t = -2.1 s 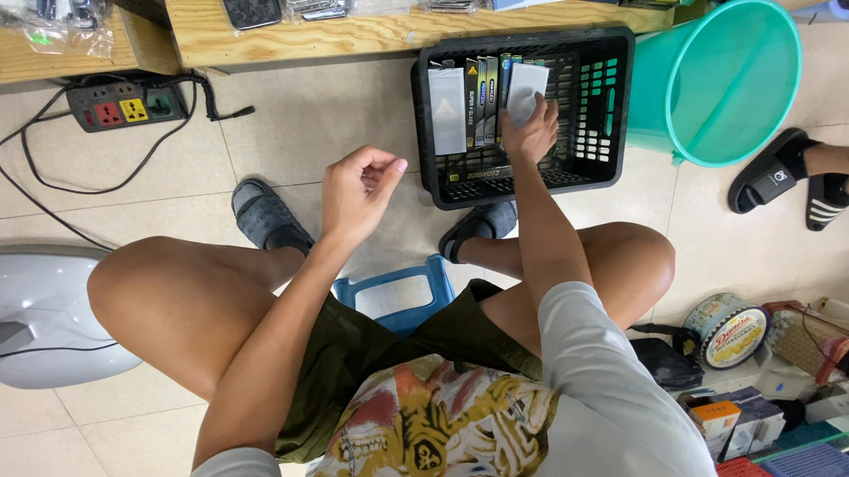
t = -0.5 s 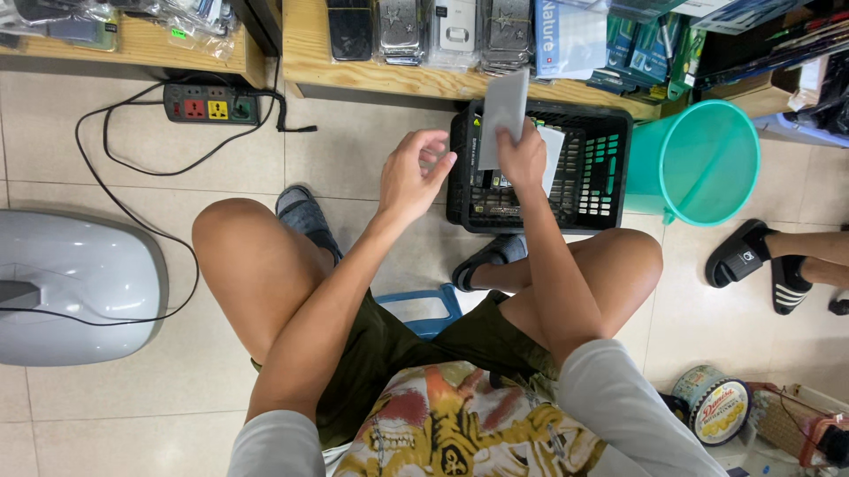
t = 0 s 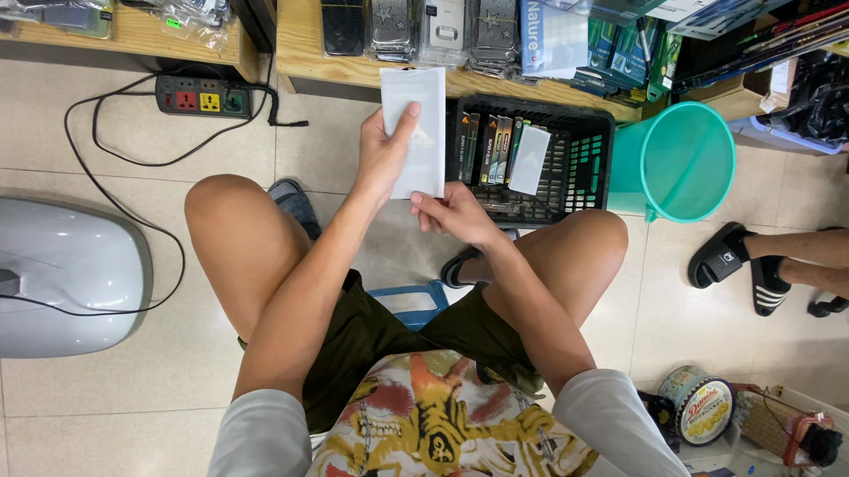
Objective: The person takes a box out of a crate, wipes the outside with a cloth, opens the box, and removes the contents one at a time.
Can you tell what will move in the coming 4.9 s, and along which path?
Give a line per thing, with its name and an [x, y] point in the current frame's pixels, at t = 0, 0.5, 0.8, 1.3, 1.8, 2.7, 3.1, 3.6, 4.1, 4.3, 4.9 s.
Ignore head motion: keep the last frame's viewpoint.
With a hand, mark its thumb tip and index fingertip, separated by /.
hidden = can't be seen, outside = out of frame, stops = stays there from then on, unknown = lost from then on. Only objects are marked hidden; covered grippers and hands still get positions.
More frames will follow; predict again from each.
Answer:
white paper sleeve: [415, 133] [443, 123] [451, 116] [517, 152] [526, 153] [521, 156] [526, 148] [520, 176] [484, 108] [478, 92] [469, 105]
black Super Glass screen protector: hidden [416, 63] [423, 54] [485, 125] [510, 125] [506, 141] [507, 116] [558, 121] [469, 151] [457, 153] [452, 155]
left hand: [422, 104]/[420, 123] [433, 122]/[429, 132] [430, 110]/[425, 125] [461, 171]/[449, 177] [462, 174]/[463, 172] [459, 180]/[460, 182] [458, 170]/[460, 168] [460, 200]/[463, 198] [433, 118]/[435, 140] [433, 115]/[425, 144] [428, 119]/[411, 150]
right hand: [415, 197]/[418, 216] [429, 177]/[424, 200] [417, 188]/[426, 213] [503, 120]/[491, 135] [506, 121]/[527, 99] [519, 114]/[519, 106] [557, 117]/[534, 95] [604, 136]/[560, 80] [503, 126]/[447, 122] [488, 128]/[435, 128] [480, 130]/[475, 164]

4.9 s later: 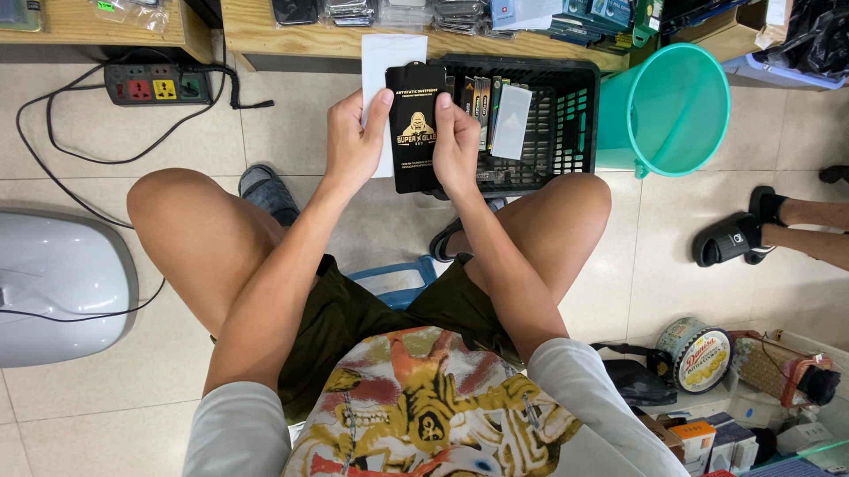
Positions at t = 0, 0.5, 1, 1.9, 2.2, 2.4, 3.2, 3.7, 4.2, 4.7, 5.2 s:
white paper sleeve: [385, 80] [400, 107] [359, 73] [336, 89] [338, 89] [339, 88] [336, 88] [342, 85] [391, 100] [370, 93] [369, 98]
black Super Glass screen protector: [417, 129] [428, 147] [402, 108] [384, 102] [385, 102] [386, 102] [386, 103] [391, 101] [415, 97] [407, 95] [405, 96]
left hand: [385, 91]/[373, 126] [406, 111]/[387, 140] [364, 76]/[353, 118] [337, 61]/[335, 100] [339, 61]/[336, 99] [340, 61]/[340, 97] [343, 61]/[335, 100] [346, 63]/[348, 99] [387, 90]/[384, 121] [389, 89]/[384, 111] [375, 82]/[394, 61]
right hand: [444, 98]/[443, 136] [432, 95]/[440, 86] [458, 97]/[433, 100] [423, 125]/[409, 126] [424, 126]/[411, 124] [423, 127]/[410, 128] [421, 127]/[409, 132] [418, 124]/[412, 114] [414, 121]/[416, 105] [428, 113]/[438, 85] [429, 117]/[433, 100]

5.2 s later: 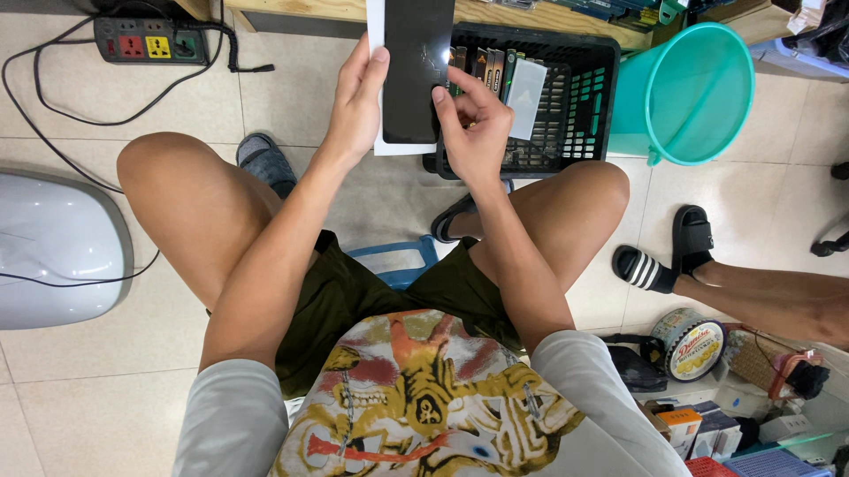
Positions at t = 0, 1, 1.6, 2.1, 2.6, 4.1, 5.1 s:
white paper sleeve: [377, 66] [375, 66] [374, 68] [372, 70] [371, 69] [433, 107] [419, 121]
black Super Glass screen protector: [415, 66] [415, 66] [413, 68] [412, 72] [410, 69] [543, 46] [464, 63]
left hand: [384, 48]/[405, 26] [382, 46]/[401, 52] [381, 46]/[405, 28] [379, 45]/[405, 28] [379, 47]/[397, 54] [435, 100]/[411, 124] [427, 92]/[394, 118]
right hand: [439, 91]/[445, 72] [439, 94]/[444, 71] [438, 95]/[444, 73] [435, 95]/[441, 73] [435, 93]/[439, 73] [548, 61]/[567, 34] [491, 73]/[483, 40]

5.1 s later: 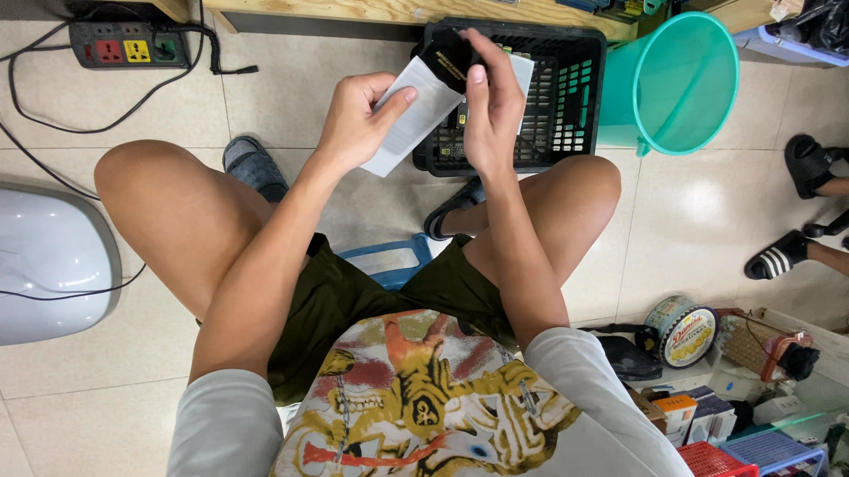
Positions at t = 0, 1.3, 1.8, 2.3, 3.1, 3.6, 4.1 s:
white paper sleeve: [407, 119] [426, 78] [512, 93] [511, 92] [475, 93] [484, 99] [487, 102]
white paper sleeve: [523, 80] [523, 80] [523, 80] [499, 77] [460, 74] [464, 76] [464, 68]
left hand: [414, 90]/[381, 117] [393, 57]/[393, 61] [417, 80]/[414, 85] [424, 112]/[424, 108] [424, 129]/[430, 118] [422, 133]/[430, 110] [418, 138]/[425, 115]
right hand: [478, 70]/[469, 35] [419, 115]/[451, 63] [491, 116]/[528, 103] [490, 105]/[527, 99] [460, 104]/[475, 104] [472, 106]/[484, 107] [490, 91]/[515, 91]

